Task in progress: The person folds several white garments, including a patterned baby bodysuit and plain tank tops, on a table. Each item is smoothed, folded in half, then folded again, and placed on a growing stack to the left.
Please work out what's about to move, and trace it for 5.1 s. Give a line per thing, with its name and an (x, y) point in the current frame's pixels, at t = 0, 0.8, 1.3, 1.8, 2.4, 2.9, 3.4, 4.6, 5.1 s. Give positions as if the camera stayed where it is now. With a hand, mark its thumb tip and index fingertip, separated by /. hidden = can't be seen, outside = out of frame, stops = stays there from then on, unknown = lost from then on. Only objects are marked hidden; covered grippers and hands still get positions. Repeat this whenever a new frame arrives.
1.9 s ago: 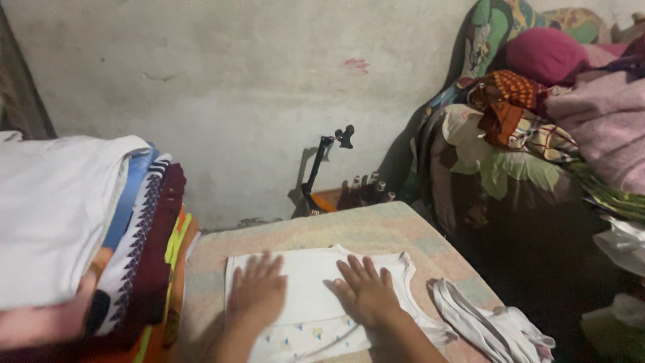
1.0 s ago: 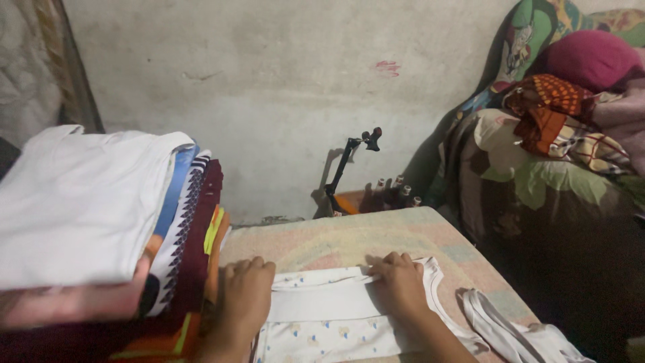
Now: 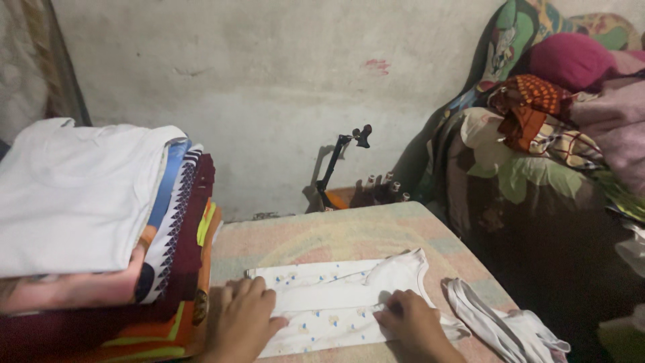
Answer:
white tank top with small blue print: (338, 306) (332, 304) (330, 309) (334, 302) (346, 303) (353, 304) (357, 303) (347, 305) (401, 294)
left hand: (285, 322)/(272, 301) (272, 317)/(264, 298) (269, 296)/(272, 292) (266, 297)/(267, 301) (287, 286)/(268, 265) (291, 283)/(268, 259) (302, 295)/(275, 268) (280, 287)/(254, 265) (385, 258)/(380, 253)
right hand: (377, 315)/(391, 310) (371, 314)/(370, 287) (357, 285)/(359, 277) (359, 291)/(356, 281) (390, 267)/(406, 251) (451, 352)/(447, 332) (457, 325)/(459, 327) (314, 299)/(331, 271) (428, 280)/(406, 267)

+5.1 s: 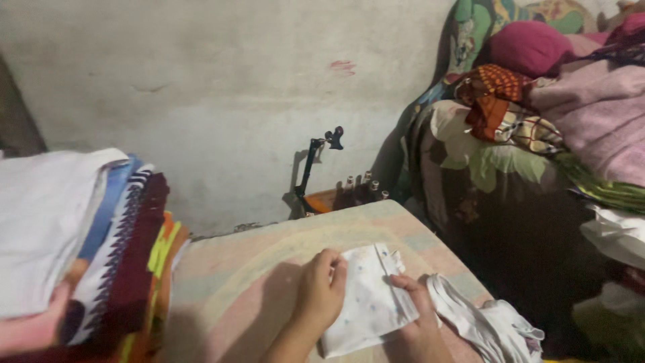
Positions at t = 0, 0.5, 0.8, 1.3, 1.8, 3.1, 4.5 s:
white tank top with small blue print: (368, 299) (380, 300) (376, 290) (388, 267) (336, 288) (328, 293) (301, 280)
left hand: (347, 265)/(341, 260) (378, 311)/(356, 276) (411, 343)/(394, 297) (393, 264)/(392, 262) (299, 241)/(307, 248) (310, 297)/(297, 277) (260, 262)/(263, 248)
right hand: (395, 282)/(373, 270) (434, 284)/(436, 265) (422, 313)/(434, 293) (419, 299)/(409, 291) (368, 269)/(373, 270) (342, 303)/(348, 295) (331, 271)/(326, 246)

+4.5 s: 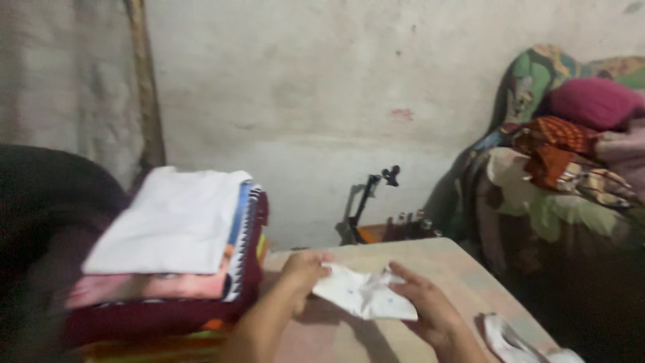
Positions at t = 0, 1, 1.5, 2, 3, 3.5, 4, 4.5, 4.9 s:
white tank top with small blue print: (363, 293) (169, 220) (174, 213) (159, 213) stops
plain white tank top: (509, 343) (509, 343) (509, 343) (509, 343) (419, 276) (355, 305) (355, 303) (358, 321) (365, 321)
left hand: (332, 272)/(334, 262) (131, 220)/(132, 199) (206, 243)/(172, 206) (319, 242)/(310, 220) outside/(404, 357) (315, 308)/(318, 302) (311, 297)/(320, 287) (296, 334)/(297, 321) (337, 361)/(332, 355)
right hand: (394, 286)/(388, 267) (205, 233)/(220, 190) (226, 237)/(260, 201) (345, 264)/(351, 241) (452, 211)/(435, 211) (400, 282)/(397, 274) (362, 315)/(358, 307) (410, 358)/(412, 354) outside

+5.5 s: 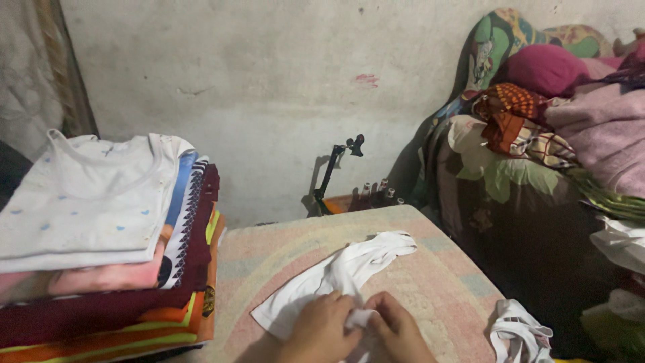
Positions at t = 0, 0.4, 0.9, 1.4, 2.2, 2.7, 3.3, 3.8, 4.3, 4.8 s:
plain white tank top: (333, 282) (356, 276) (378, 198) (360, 191) (422, 152) (384, 256) (370, 262) (369, 254) (374, 253) (378, 251)
left hand: (357, 329)/(352, 310) (273, 271)/(276, 259) (295, 184)/(308, 158) (261, 74)/(274, 74) (341, 98)/(338, 81) (311, 257)/(317, 256) (331, 239)/(331, 240) (339, 225)/(333, 224) (342, 221)/(338, 215) (362, 210)/(353, 209)
right hand: (370, 316)/(369, 309) (427, 274)/(413, 272) (468, 184)/(448, 162) (498, 118)/(481, 106) (539, 125)/(538, 121) (439, 318)/(432, 302) (423, 256)/(422, 265) (404, 245)/(412, 245) (417, 244)/(423, 253) (410, 218)/(416, 222)

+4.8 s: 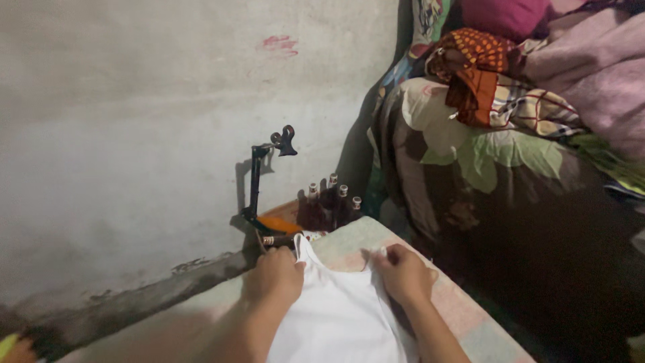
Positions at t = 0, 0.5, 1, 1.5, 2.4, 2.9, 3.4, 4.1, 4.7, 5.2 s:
plain white tank top: (338, 323) (342, 320) (340, 345) outside outside outside outside outside outside outside
left hand: (301, 261)/(288, 261) (321, 285)/(318, 276) (324, 325)/(315, 290) outside/(237, 349) outside outside outside outside outside outside
right hand: (377, 255)/(387, 257) (383, 250)/(368, 255) (367, 316)/(378, 281) outside/(420, 342) outside outside outside outside outside outside

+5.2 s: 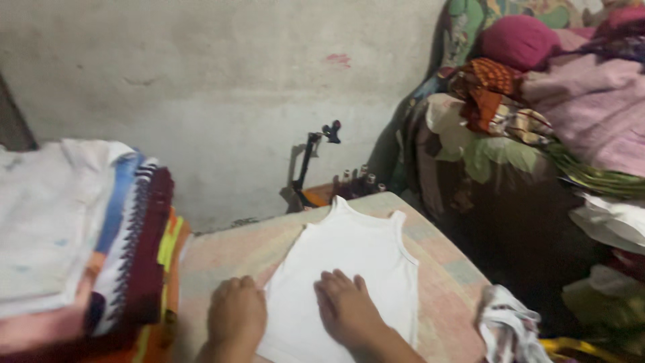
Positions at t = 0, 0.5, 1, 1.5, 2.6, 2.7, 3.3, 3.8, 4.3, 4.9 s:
plain white tank top: (338, 282) (349, 275) (342, 268) (354, 282) (339, 285) (339, 283) (337, 285) (336, 285) (349, 250) (311, 205)
left hand: (259, 292)/(250, 292) (254, 291)/(251, 290) (322, 258)/(309, 238) (319, 273)/(305, 253) (429, 347)/(397, 334) (424, 318)/(399, 313) (419, 325)/(398, 312) (404, 337)/(394, 320) (348, 287)/(342, 270) (227, 150)/(232, 145)
right hand: (321, 298)/(318, 282) (289, 259)/(303, 233) (317, 256)/(318, 230) (410, 265)/(429, 247) (419, 270)/(409, 265) (420, 272)/(409, 264) (418, 274)/(411, 268) (417, 273)/(410, 267) (416, 236)/(414, 237) (396, 179)/(401, 168)

